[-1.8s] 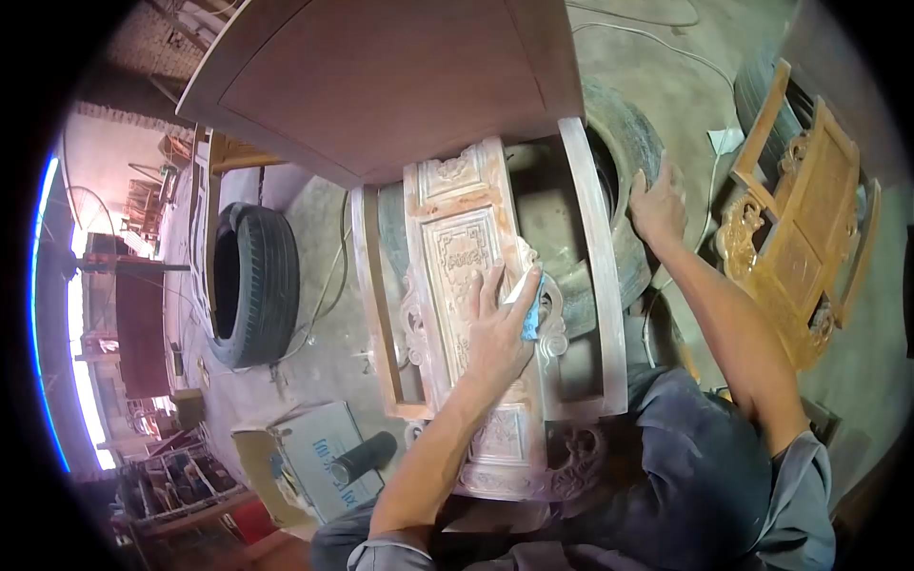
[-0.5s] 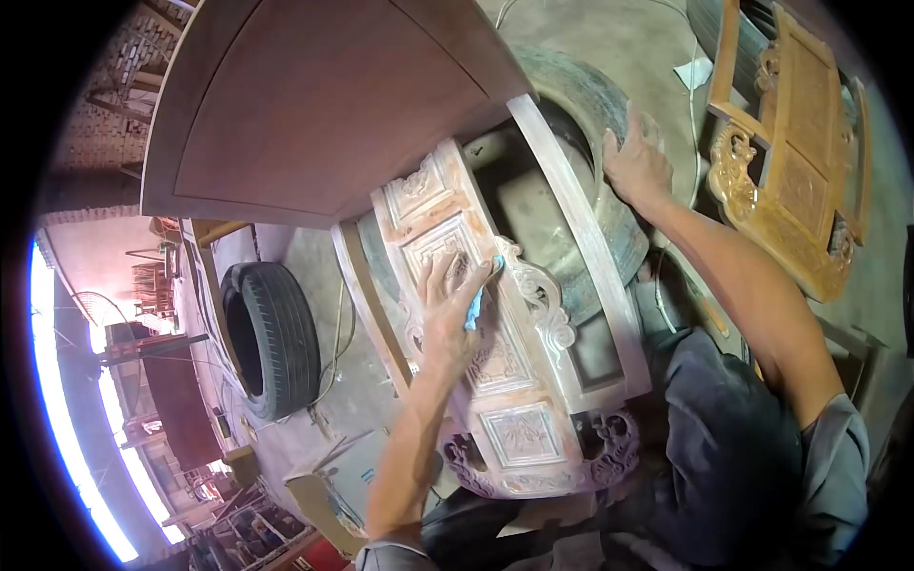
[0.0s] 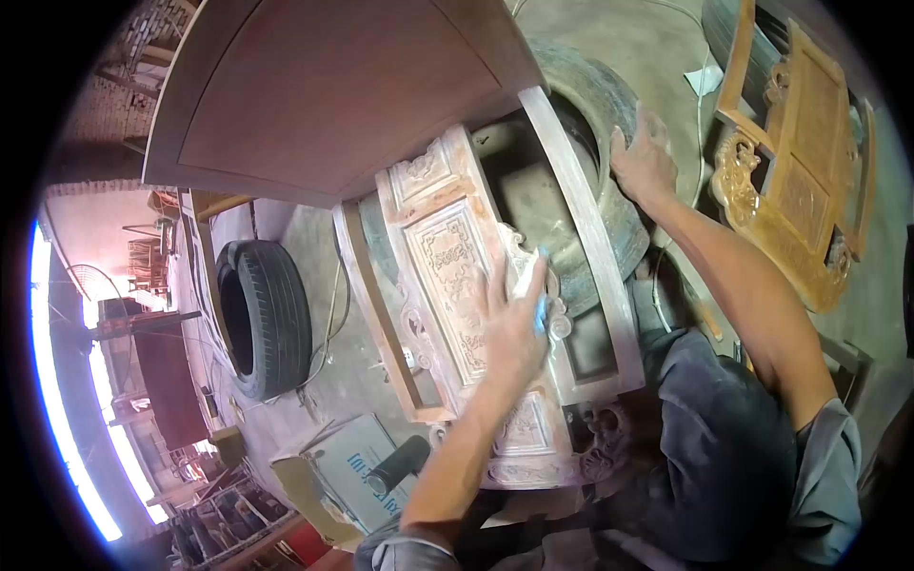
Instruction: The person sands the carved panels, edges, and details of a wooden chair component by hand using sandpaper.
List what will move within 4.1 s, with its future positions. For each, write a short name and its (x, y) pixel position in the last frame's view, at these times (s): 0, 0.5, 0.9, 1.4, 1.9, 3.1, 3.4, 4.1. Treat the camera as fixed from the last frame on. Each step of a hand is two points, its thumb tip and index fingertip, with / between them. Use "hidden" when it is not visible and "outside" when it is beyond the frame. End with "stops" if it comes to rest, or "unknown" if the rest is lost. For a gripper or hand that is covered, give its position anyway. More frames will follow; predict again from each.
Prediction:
blue and white folded sandpaper: (538, 307) (557, 330) (553, 354) (555, 343) (559, 339) (568, 329) (567, 313) (575, 322)
left hand: (539, 311)/(542, 259) (561, 332)/(549, 289) (554, 349)/(547, 305) (554, 350)/(550, 300) (567, 342)/(548, 298) (571, 343)/(526, 299) (576, 335)/(530, 299) (564, 334)/(527, 293)
right hand: (615, 131)/(644, 106) (614, 130)/(642, 102) (614, 127)/(643, 100) (613, 127)/(641, 100) (613, 128)/(642, 101) (612, 127)/(642, 100) (613, 128)/(641, 101) (642, 119)/(660, 96)

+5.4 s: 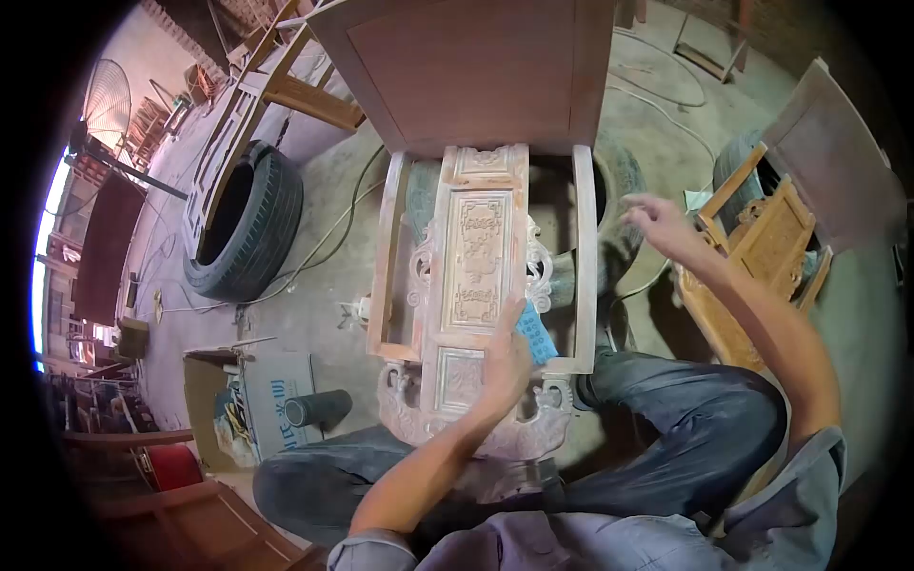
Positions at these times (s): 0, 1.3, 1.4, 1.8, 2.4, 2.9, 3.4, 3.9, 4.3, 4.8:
blue and white folded sandpaper: (536, 333) (544, 286) (548, 289) (544, 282) (559, 333) (554, 325) (550, 313) (543, 389) (543, 398) (535, 385)
left hand: (528, 336)/(510, 301) (432, 287)/(417, 255) stops
right hand: (631, 213)/(624, 199) (551, 298)/(540, 255) (555, 299)/(542, 256) (550, 290)/(537, 245) (565, 337)/(543, 298) (564, 333)/(541, 293) (557, 325)/(546, 282) (554, 403)/(527, 363) (556, 402)/(525, 374) (544, 402)/(539, 357)

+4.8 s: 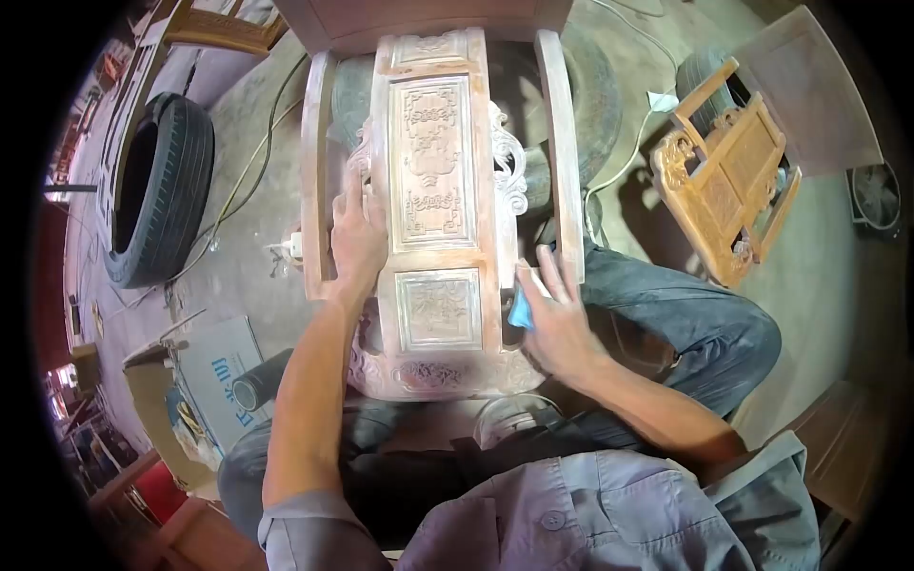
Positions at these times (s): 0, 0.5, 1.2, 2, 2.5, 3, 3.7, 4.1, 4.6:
blue and white folded sandpaper: (521, 305) (533, 309) (573, 327) (566, 238) (577, 224) (611, 319) (599, 296) (560, 314) (533, 326)
pale sanded carved wooden chair: (430, 108) (430, 108) (430, 108) (430, 107) (434, 90) (437, 76) stops
left hand: (374, 196)/(354, 165) (373, 196)/(352, 164) (372, 197)/(355, 166) (375, 192)/(338, 182) (374, 176)/(344, 191) (411, 179)/(359, 168) (411, 194)/(365, 170) stops
right hand: (533, 324)/(523, 270) (543, 323)/(527, 271) (571, 339)/(570, 285) (564, 256)/(572, 198) (571, 233)/(576, 180) (601, 322)/(608, 280) (607, 301)/(562, 276) (574, 327)/(545, 278) (551, 341)/(538, 285)

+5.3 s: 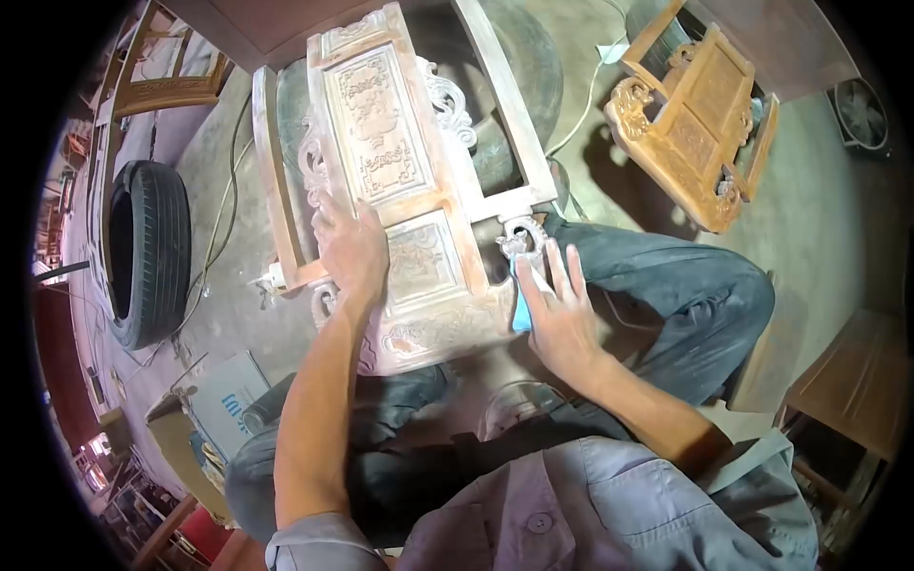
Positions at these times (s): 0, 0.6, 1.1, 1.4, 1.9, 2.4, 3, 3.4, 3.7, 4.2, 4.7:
blue and white folded sandpaper: (521, 305) (528, 317) (529, 313) (540, 324) (547, 324) (552, 320) (548, 324) (558, 336) stops
right hand: (540, 324)/(525, 265) (543, 329)/(548, 272) (546, 324)/(550, 267) (554, 330)/(562, 271) (557, 332)/(566, 277) (561, 329)/(572, 272) (556, 336)/(568, 281) (560, 346)/(574, 287) (562, 344)/(574, 288) (560, 343)/(569, 287) (570, 351)/(551, 293)

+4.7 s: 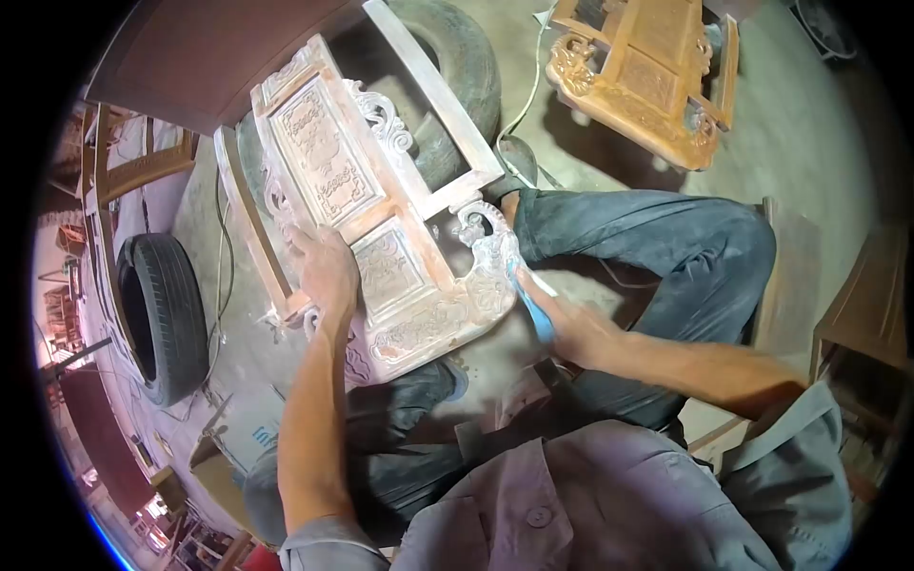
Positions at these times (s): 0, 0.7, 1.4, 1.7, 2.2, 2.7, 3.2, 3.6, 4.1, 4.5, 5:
blue and white folded sandpaper: (538, 311) (541, 305) (535, 331) (525, 330) (538, 310) (558, 295) (528, 310) (523, 307) (530, 310) (518, 294) (518, 287)
pale sanded carved wooden chair: (303, 113) (311, 137) (310, 146) (307, 135) (308, 133) (301, 130) (301, 122) stops
right hand: (556, 327)/(519, 272) (549, 297)/(502, 310) (542, 318)/(497, 337) (541, 320)/(491, 326) (560, 318)/(498, 307) (581, 302)/(518, 292) (544, 333)/(503, 281) (534, 328)/(500, 270) (547, 333)/(513, 276) (537, 338)/(504, 276) (535, 312)/(503, 250)

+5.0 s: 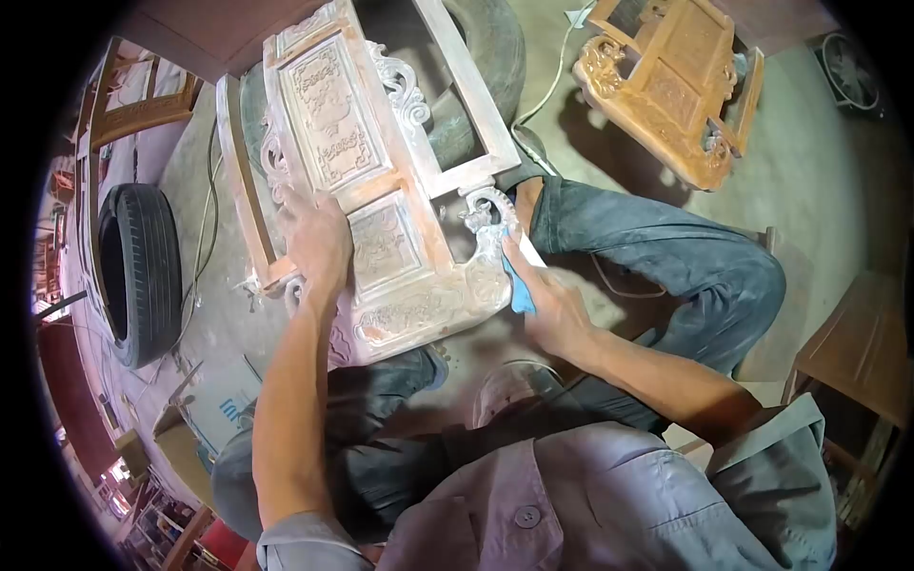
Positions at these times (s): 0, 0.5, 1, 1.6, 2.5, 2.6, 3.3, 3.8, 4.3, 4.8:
blue and white folded sandpaper: (520, 281) (531, 323) (536, 309) (512, 303) (506, 301) (518, 326) (527, 332) (478, 326) (487, 343) (469, 321)
right hand: (532, 309)/(511, 240) (540, 342)/(524, 272) (542, 313)/(503, 266) (521, 314)/(492, 260) (523, 314)/(480, 263) (529, 333)/(489, 282) (536, 328)/(490, 302) (497, 335)/(466, 283) (501, 358)/(478, 295) (483, 344)/(466, 278)

